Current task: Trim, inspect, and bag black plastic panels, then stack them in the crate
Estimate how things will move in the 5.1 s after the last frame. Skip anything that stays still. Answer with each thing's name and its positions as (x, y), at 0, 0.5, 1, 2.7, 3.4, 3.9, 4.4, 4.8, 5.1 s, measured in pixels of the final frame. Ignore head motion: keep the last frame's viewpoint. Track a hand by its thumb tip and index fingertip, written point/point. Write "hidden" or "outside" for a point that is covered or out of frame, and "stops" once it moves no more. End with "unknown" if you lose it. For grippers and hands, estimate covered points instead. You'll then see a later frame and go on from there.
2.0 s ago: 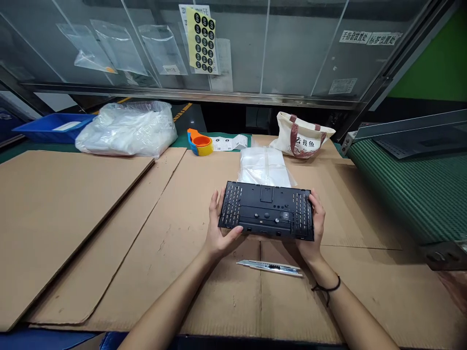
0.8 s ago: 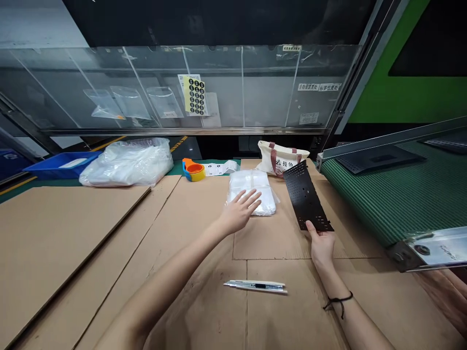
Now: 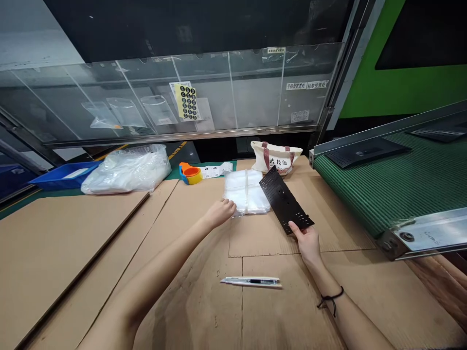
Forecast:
black perforated plastic panel: (285, 201) (282, 202) (264, 215) (272, 237) (272, 255) (264, 281) (273, 259) (274, 252) (271, 248)
clear plastic bag: hidden hidden (245, 194) (244, 194) (242, 200) (246, 208) (240, 206) (243, 204) (249, 210)
left hand: (227, 208)/(232, 212) (232, 203)/(230, 207) (236, 199)/(233, 202) (233, 205)/(233, 207) (239, 218)/(240, 223) (233, 227)/(241, 227) (241, 226)/(242, 230) (237, 224)/(244, 220) (243, 230)/(253, 222)
right hand: (290, 221)/(289, 217) (288, 222)/(288, 219) (277, 234)/(273, 229) (284, 255)/(282, 247) (287, 273)/(286, 266) (292, 288)/(288, 282) (290, 272)/(290, 267) (279, 276)/(281, 270) (270, 282)/(272, 274)

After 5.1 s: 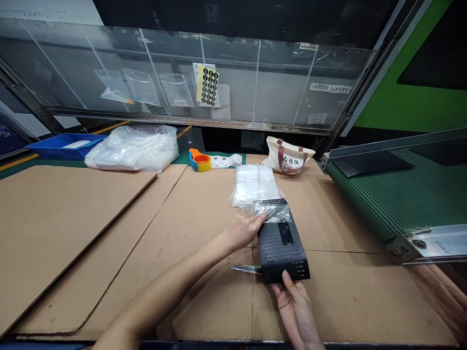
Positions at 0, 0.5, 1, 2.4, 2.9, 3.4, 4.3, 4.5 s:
black perforated plastic panel: (280, 241) (271, 244) (281, 233) (163, 240) stops
black perforated plastic panel: (372, 161) (372, 161) (372, 161) (372, 161) (363, 162) (296, 186) (216, 284) (221, 293)
silver utility knife: (251, 269) (251, 269) (251, 269) (251, 269) (251, 269) (251, 269) (261, 241) (239, 247)
clear plastic bag: (263, 202) (259, 211) (280, 233) (161, 244) stops
left hand: (257, 221)/(266, 215) (260, 232)/(274, 222) (284, 287)/(299, 271) (138, 290)/(135, 291) unknown
right hand: (286, 271)/(285, 265) (278, 269)/(275, 259) (283, 265)/(276, 265) (303, 214)/(303, 207) (343, 164)/(337, 163) (301, 220)/(295, 223) (270, 250)/(264, 242) (258, 256)/(246, 245)

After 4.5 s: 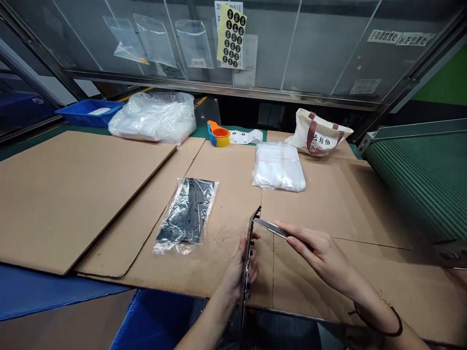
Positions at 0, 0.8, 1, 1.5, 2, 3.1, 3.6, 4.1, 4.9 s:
black perforated plastic panel: (248, 267) (249, 265) (247, 262) (248, 260) (249, 263) (250, 265) (288, 211) (300, 206) (297, 200)
silver utility knife: (276, 229) (275, 224) (267, 237) (272, 222) (273, 220) (295, 236) (290, 251) stops
left hand: (244, 235)/(257, 238) (246, 237)/(257, 240) (245, 236)/(253, 250) (243, 236)/(257, 240) (245, 238)/(258, 240) (238, 230)/(244, 227) (268, 220)/(269, 215) (247, 200)/(253, 200) (250, 197)/(256, 199)
right hand: (289, 239)/(275, 226) (289, 234)/(274, 216) (285, 245)/(267, 230) (289, 234)/(275, 218) (288, 230)/(273, 214) (296, 240)/(290, 228) (317, 213)/(298, 211) (321, 209)/(308, 208) (329, 202)/(310, 201)

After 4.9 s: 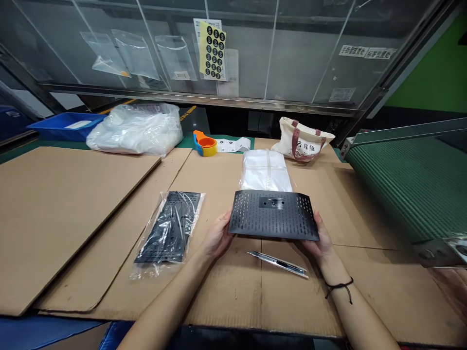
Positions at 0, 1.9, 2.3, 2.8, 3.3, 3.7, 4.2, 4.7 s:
black perforated plastic panel: (274, 215) (262, 217) (316, 182) (305, 187) (293, 193) (298, 196) (294, 196) (291, 204)
left hand: (234, 209)/(242, 211) (227, 220)/(235, 199) (260, 206)/(263, 194) (267, 184)/(271, 191) (253, 181)/(259, 185) (265, 180)/(259, 182) (257, 154)/(255, 157) (255, 172)/(250, 176)
right hand: (314, 210)/(297, 209) (295, 222)/(285, 216) (322, 204)/(316, 202) (315, 208)/(308, 211) (307, 216)/(302, 218) (311, 217)/(306, 211) (304, 213)/(300, 212) (320, 211)/(309, 207)

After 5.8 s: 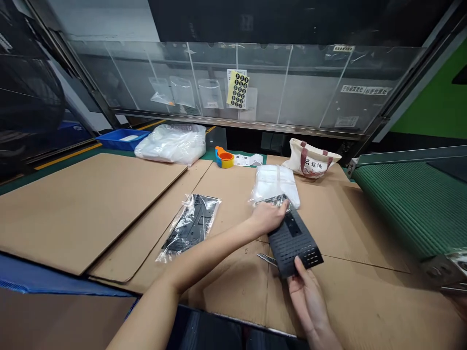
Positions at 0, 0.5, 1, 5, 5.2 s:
black perforated plastic panel: (290, 236) (291, 243) (290, 241) (241, 259) (206, 240)
clear plastic bag: (271, 198) (274, 202) (277, 212) (240, 258) (206, 240)
left hand: (277, 211)/(284, 201) (282, 215)/(287, 206) (286, 229)/(292, 216) (223, 252)/(221, 252) (192, 234)/(192, 241)
right hand: (296, 256)/(294, 250) (296, 265)/(294, 258) (294, 268)/(290, 262) (258, 252)/(245, 248) (254, 260)/(245, 254)

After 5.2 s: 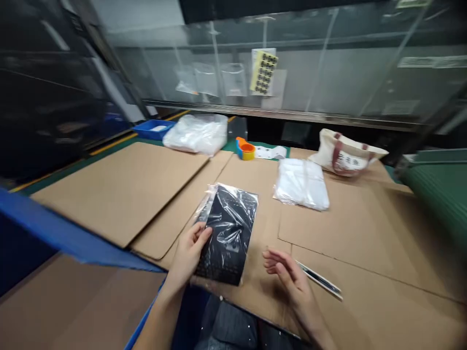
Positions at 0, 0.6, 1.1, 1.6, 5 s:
black perforated plastic panel: (228, 233) (215, 215) (213, 215) (213, 216) (215, 210)
clear plastic bag: (228, 233) (215, 215) (212, 218) (211, 218) (214, 212)
left hand: (215, 227)/(214, 233) (203, 204)/(201, 201) (227, 215)/(214, 199) (227, 215)/(213, 202) (259, 213)/(274, 217)
right hand: (277, 263)/(266, 252) (270, 288)/(261, 283) (269, 289)/(261, 285) (270, 291)/(262, 285) (342, 221)/(332, 218)

